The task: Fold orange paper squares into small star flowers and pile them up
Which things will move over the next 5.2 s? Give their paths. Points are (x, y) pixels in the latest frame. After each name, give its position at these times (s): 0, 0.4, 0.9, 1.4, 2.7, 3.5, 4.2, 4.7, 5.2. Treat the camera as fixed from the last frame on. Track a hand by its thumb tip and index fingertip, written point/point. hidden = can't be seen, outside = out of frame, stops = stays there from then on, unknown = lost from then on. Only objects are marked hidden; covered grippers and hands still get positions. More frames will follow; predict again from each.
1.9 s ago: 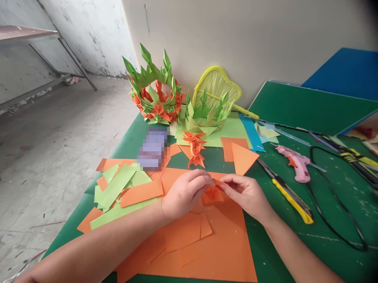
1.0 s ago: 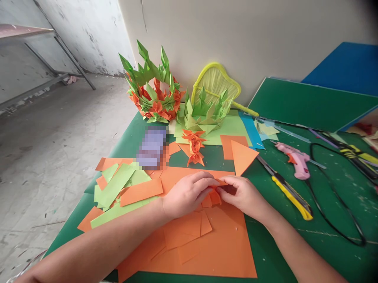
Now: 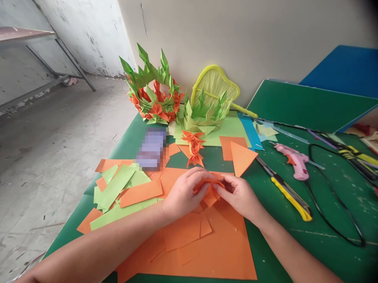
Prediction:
left hand: (207, 183)/(215, 180) (206, 181)/(211, 178) (205, 178)/(205, 172) (207, 179)/(207, 174) (206, 184)/(212, 178) stops
right hand: (213, 184)/(212, 187) (213, 183)/(210, 183) (220, 177)/(210, 179) (219, 180)/(212, 182) (214, 178)/(209, 183) (212, 185)/(210, 187) stops

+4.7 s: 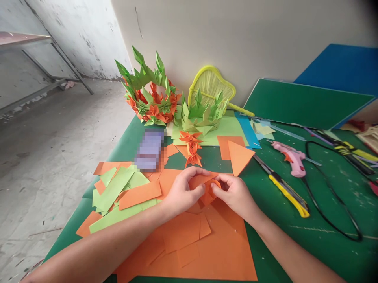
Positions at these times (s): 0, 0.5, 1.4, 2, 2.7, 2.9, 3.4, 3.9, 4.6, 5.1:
small folded orange paper: (206, 189) (206, 190) (205, 187) (206, 174) (205, 171) (205, 172) (206, 174) (207, 177) (205, 181) (203, 175)
left hand: (203, 185)/(209, 176) (203, 181)/(208, 176) (203, 178)/(207, 177) (200, 174)/(207, 169) (204, 177)/(206, 164) (204, 177)/(206, 165) (205, 178)/(208, 168) (205, 181)/(209, 173) (207, 184)/(210, 177) (201, 176)/(205, 167)
right hand: (212, 185)/(211, 188) (211, 183)/(210, 187) (210, 182)/(210, 180) (213, 183)/(215, 174) (215, 188)/(208, 188) (216, 190)/(205, 190) (213, 192)/(202, 193) (213, 195)/(201, 196) (212, 190)/(210, 199) (220, 188)/(218, 185)

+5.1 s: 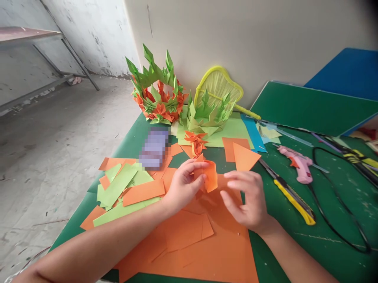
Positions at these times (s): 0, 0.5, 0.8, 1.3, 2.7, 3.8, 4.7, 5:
small folded orange paper: (208, 175) (211, 179) (209, 182) (212, 184) (214, 182) (210, 186) stops
left hand: (205, 176)/(210, 167) (212, 183)/(213, 174) (214, 182)/(202, 172) (213, 178)/(209, 174) (201, 181)/(207, 187) (195, 184)/(200, 192) (203, 190)/(200, 196) (200, 188)/(200, 193)
right hand: (225, 190)/(223, 186) (216, 183)/(219, 193) (214, 184)/(223, 196) (220, 180)/(221, 186) (230, 181)/(216, 180) (225, 188)/(225, 196) (217, 194)/(214, 199) (220, 192)/(219, 198)

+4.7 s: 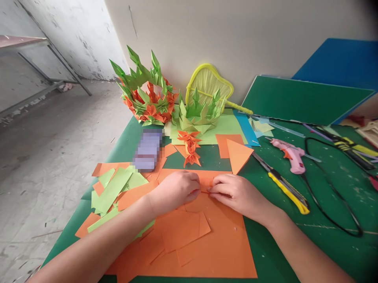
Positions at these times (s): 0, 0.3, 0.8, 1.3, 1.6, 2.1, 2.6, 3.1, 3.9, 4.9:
left hand: (198, 189)/(196, 195) (195, 187)/(195, 192) (197, 183)/(193, 190) (196, 184)/(191, 192) (196, 184)/(191, 190) (195, 182)/(197, 188) (192, 185)/(201, 191) (200, 187)/(200, 192) (200, 182)/(197, 185) (200, 181)/(197, 186)
right hand: (212, 192)/(210, 197) (215, 189)/(214, 196) (214, 183)/(215, 191) (215, 184)/(216, 190) (215, 184)/(216, 190) (215, 184)/(217, 190) (217, 184)/(218, 189) (215, 186)/(217, 187) (211, 184)/(209, 178) (216, 182)/(211, 186)

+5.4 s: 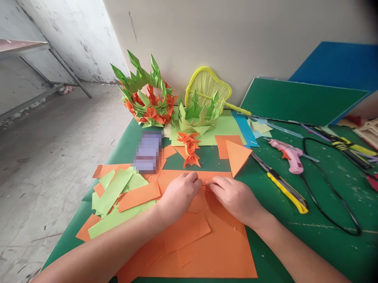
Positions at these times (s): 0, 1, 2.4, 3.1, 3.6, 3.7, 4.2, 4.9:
small folded orange paper: (204, 182) (203, 184) (205, 183) (211, 177) (209, 177) (210, 177) (212, 179) (212, 181)
left hand: (195, 186)/(193, 195) (195, 189)/(192, 200) (204, 186)/(204, 188) (208, 178)/(204, 181) (206, 174)/(200, 183) (206, 175)/(201, 183) (207, 176)/(203, 184) (210, 179)/(203, 185)
right hand: (216, 186)/(210, 188) (216, 189)/(212, 193) (213, 185)/(209, 188) (212, 183)/(209, 164) (212, 181)/(208, 170) (213, 180)/(209, 171) (214, 181)/(210, 178) (209, 182)/(209, 181)

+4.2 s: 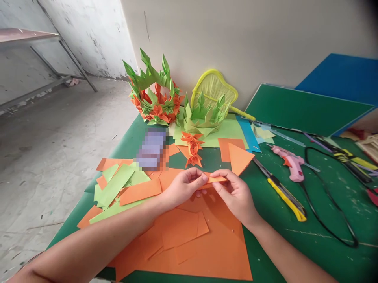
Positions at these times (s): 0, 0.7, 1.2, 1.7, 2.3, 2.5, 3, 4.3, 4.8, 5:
small folded orange paper: (213, 180) (214, 181) (213, 184) (214, 180) (209, 178) (209, 178) (208, 179) (209, 179) (207, 185) (207, 184)
left hand: (209, 176)/(204, 184) (211, 180)/(204, 186) (211, 183)/(203, 189) (214, 183)/(205, 187) (209, 177)/(202, 182) (209, 178)/(205, 179) (212, 181)/(212, 178) (209, 176)/(211, 180) (210, 182)/(211, 182) (208, 181)/(212, 182)
right hand: (215, 182)/(212, 179) (211, 182)/(210, 182) (209, 185)/(209, 183) (211, 182)/(212, 178) (214, 182)/(214, 183) (213, 183)/(213, 187) (213, 187)/(211, 189) (213, 185)/(215, 175) (213, 187)/(210, 182) (214, 188)/(209, 184)

